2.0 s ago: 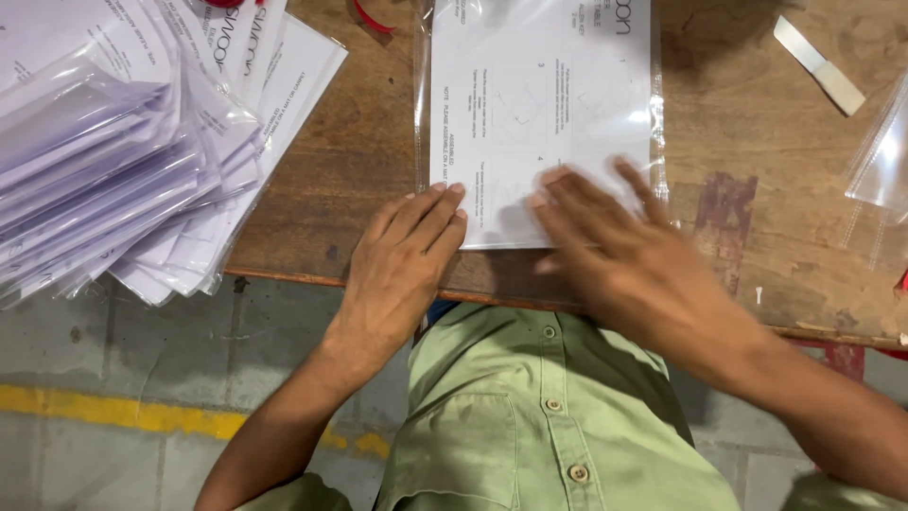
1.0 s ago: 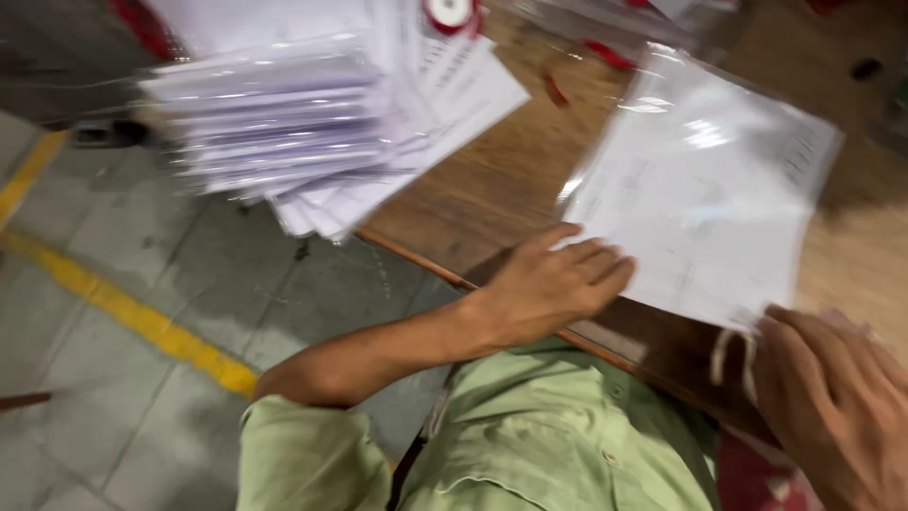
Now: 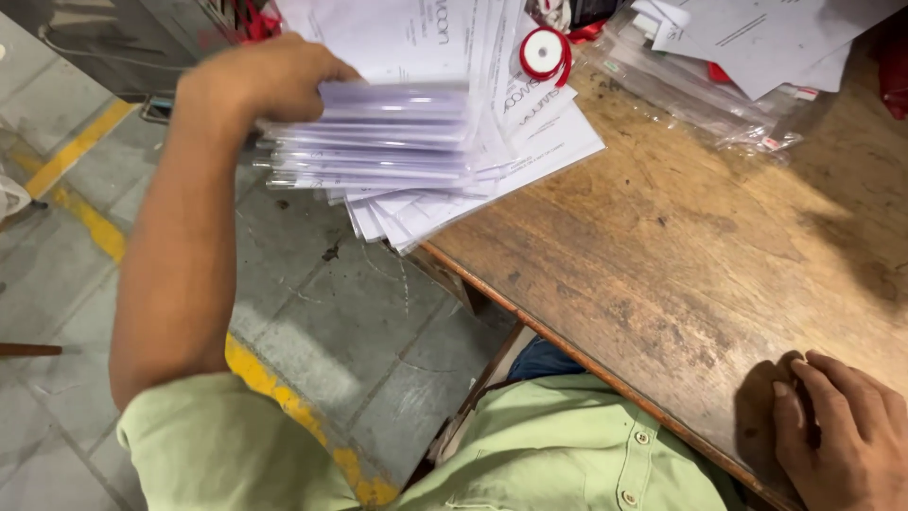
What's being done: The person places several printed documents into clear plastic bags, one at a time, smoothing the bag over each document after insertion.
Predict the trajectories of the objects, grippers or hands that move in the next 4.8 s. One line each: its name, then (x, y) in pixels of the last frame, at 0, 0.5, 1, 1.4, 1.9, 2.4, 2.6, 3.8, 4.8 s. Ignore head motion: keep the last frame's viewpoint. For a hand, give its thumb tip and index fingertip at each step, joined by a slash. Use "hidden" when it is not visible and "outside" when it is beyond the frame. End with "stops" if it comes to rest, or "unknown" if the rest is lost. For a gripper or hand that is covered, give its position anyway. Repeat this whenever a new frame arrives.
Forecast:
printed sheet sealed in clear bag: (386, 35) (404, 21) stops
clear plastic bag: hidden outside outside outside outside (784, 245) (747, 250) (679, 213) (715, 234)
red ribbon loop: hidden hidden hidden hidden hidden outside outside (663, 64) (648, 61)
left hand: (309, 94)/(364, 79) (413, 125)/(429, 82) (563, 322)/(599, 312) (611, 327)/(669, 307) outside (677, 258)/(667, 221) (667, 250)/(655, 214) (722, 214)/(730, 218) (707, 306)/(712, 238)
right hand: (783, 387)/(801, 374) outside outside outside outside unknown

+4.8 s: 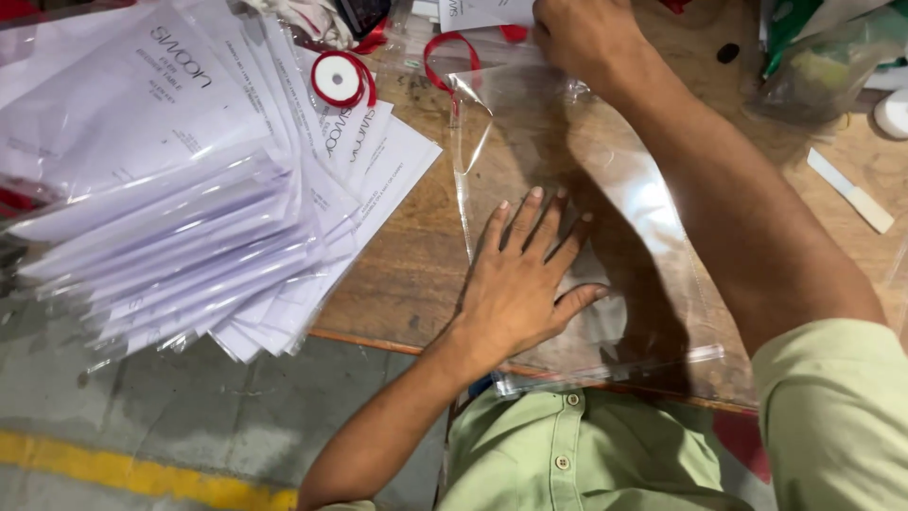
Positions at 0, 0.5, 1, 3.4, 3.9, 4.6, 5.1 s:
clear plastic bag: (575, 227) (571, 217) (565, 224) (603, 220) (606, 218) (593, 212) (595, 245)
printed Swoon instruction sheet: hidden hidden hidden hidden hidden (806, 409) (737, 338)
left hand: (599, 291)/(579, 219) (598, 287)/(575, 218) (599, 278)/(575, 211) (635, 321)/(625, 308) (653, 334)/(639, 325) (654, 335)/(648, 324) (678, 362)/(674, 353)

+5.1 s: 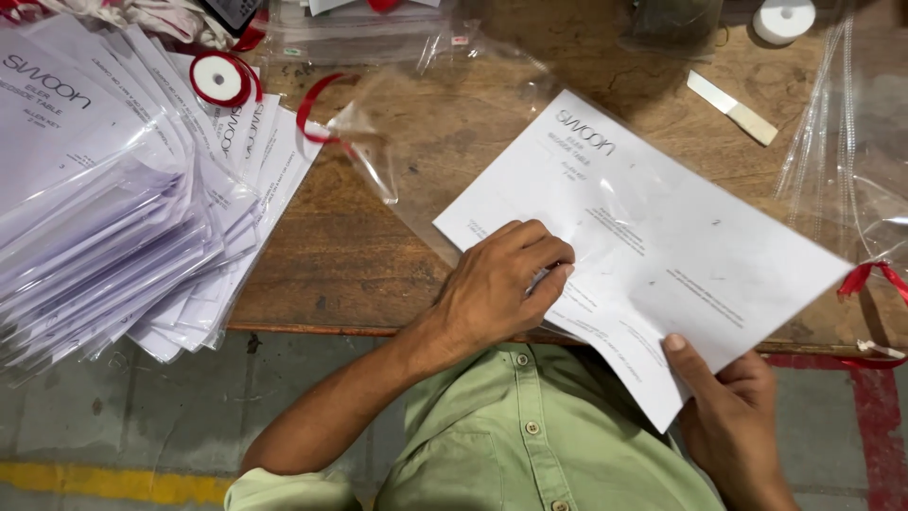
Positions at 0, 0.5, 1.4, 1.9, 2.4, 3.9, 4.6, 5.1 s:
clear plastic bag: (475, 177) (479, 176) (521, 172) (527, 160) (529, 182) (524, 168) (526, 162) (528, 155)
printed Swoon instruction sheet: (638, 248) (606, 246) (578, 194) (546, 158) (540, 184) (517, 149) (517, 144) (518, 136)
left hand: (564, 271)/(563, 265) (553, 271)/(557, 258) (562, 277)/(562, 270) (559, 265)/(568, 227) (528, 244)/(530, 238) (590, 384)/(593, 326) (590, 380)/(594, 328) (596, 372)/(603, 323)
right hand: (680, 343)/(671, 330) (687, 323)/(682, 301) (635, 305)/(630, 281) (596, 278)/(600, 253) (661, 330)/(640, 301) (482, 180)/(482, 126) (489, 183)/(494, 121) (470, 159)/(476, 97)

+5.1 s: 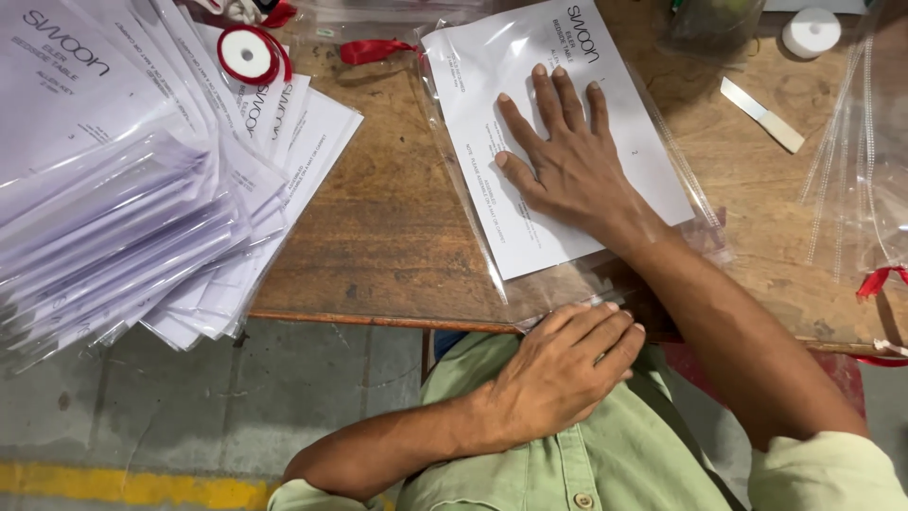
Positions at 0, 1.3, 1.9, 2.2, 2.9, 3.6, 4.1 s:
clear plastic bag: (565, 159) (587, 206) (584, 216) (554, 208) (549, 211) (558, 203) (550, 191)
printed Swoon instruction sheet: (556, 139) (580, 181) (578, 191) (554, 189) (550, 194) (559, 186) (548, 173)
left hand: (628, 380)/(637, 332) (655, 473)/(643, 440) (527, 152)/(483, 81) (497, 143)/(482, 80) (474, 346)/(484, 326) (480, 339)/(482, 317) (502, 352)/(508, 327)
right hand: (501, 159)/(508, 96) (594, 376)/(569, 300) (564, 126)/(578, 67) (620, 225)/(609, 160) (661, 364)/(640, 318) (684, 344)/(673, 308) (613, 298)/(628, 249)

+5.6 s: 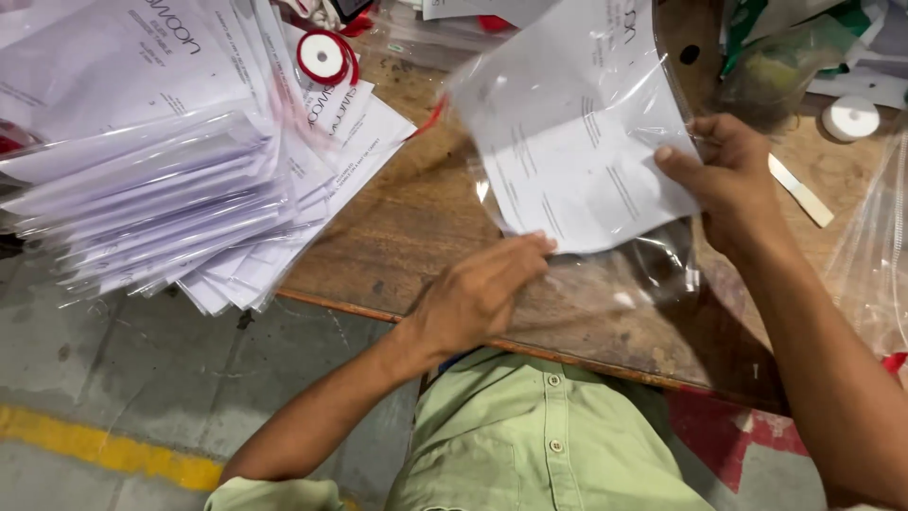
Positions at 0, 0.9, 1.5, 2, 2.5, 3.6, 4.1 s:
clear plastic bag: (582, 149) (588, 137) (586, 136) (599, 140) (559, 145) (528, 174) (537, 173)
printed Swoon instruction sheet: (582, 131) (576, 121) (575, 121) (586, 124) (559, 124) (528, 171) (537, 171)
left hand: (523, 271)/(544, 268) (522, 215)/(539, 212) (524, 215)/(540, 212) (530, 218)/(542, 208) (471, 376)/(501, 263) (450, 268)/(438, 259) (458, 269)/(439, 261)
right hand: (669, 148)/(676, 131) (569, 265)/(544, 248) (549, 271)/(543, 263) unknown

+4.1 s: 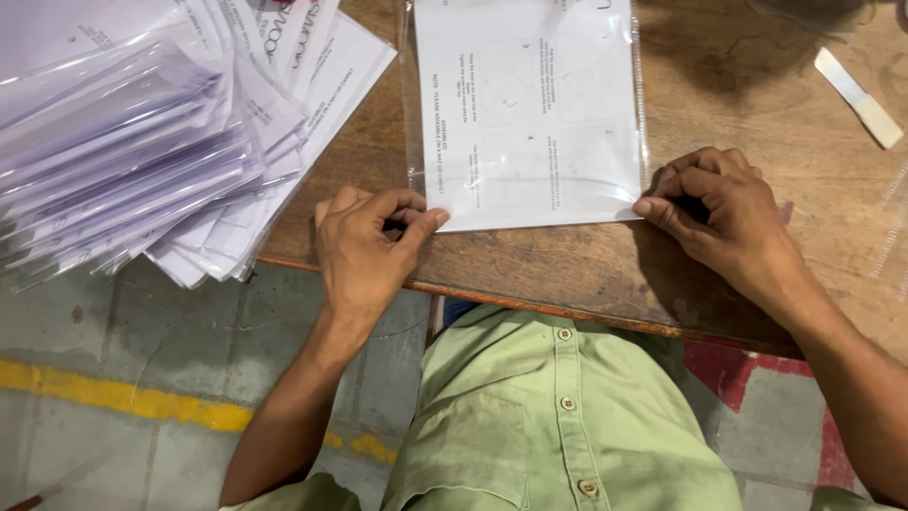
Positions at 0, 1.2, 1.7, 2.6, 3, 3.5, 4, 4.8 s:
clear plastic bag: (525, 92) (511, 92) (510, 90) (525, 73) (521, 75) (556, 97) (498, 93) (97, 59)
printed Swoon instruction sheet: (525, 89) (511, 92) (510, 90) (525, 73) (521, 75) (556, 97) (498, 93) (97, 59)
left hand: (444, 220)/(422, 212) (437, 214)/(413, 227) (418, 226)/(445, 195) (502, 258)/(458, 164) (534, 283)/(492, 166) (473, 205)/(483, 173) (327, 86)/(336, 48) (29, 218)/(55, 156)
right hand: (640, 219)/(654, 208) (626, 199)/(654, 193) (642, 185)/(644, 148) (635, 214)/(648, 143) (578, 238)/(599, 150) (677, 203)/(679, 182) (718, 181)/(726, 134) (708, 160)/(701, 150)

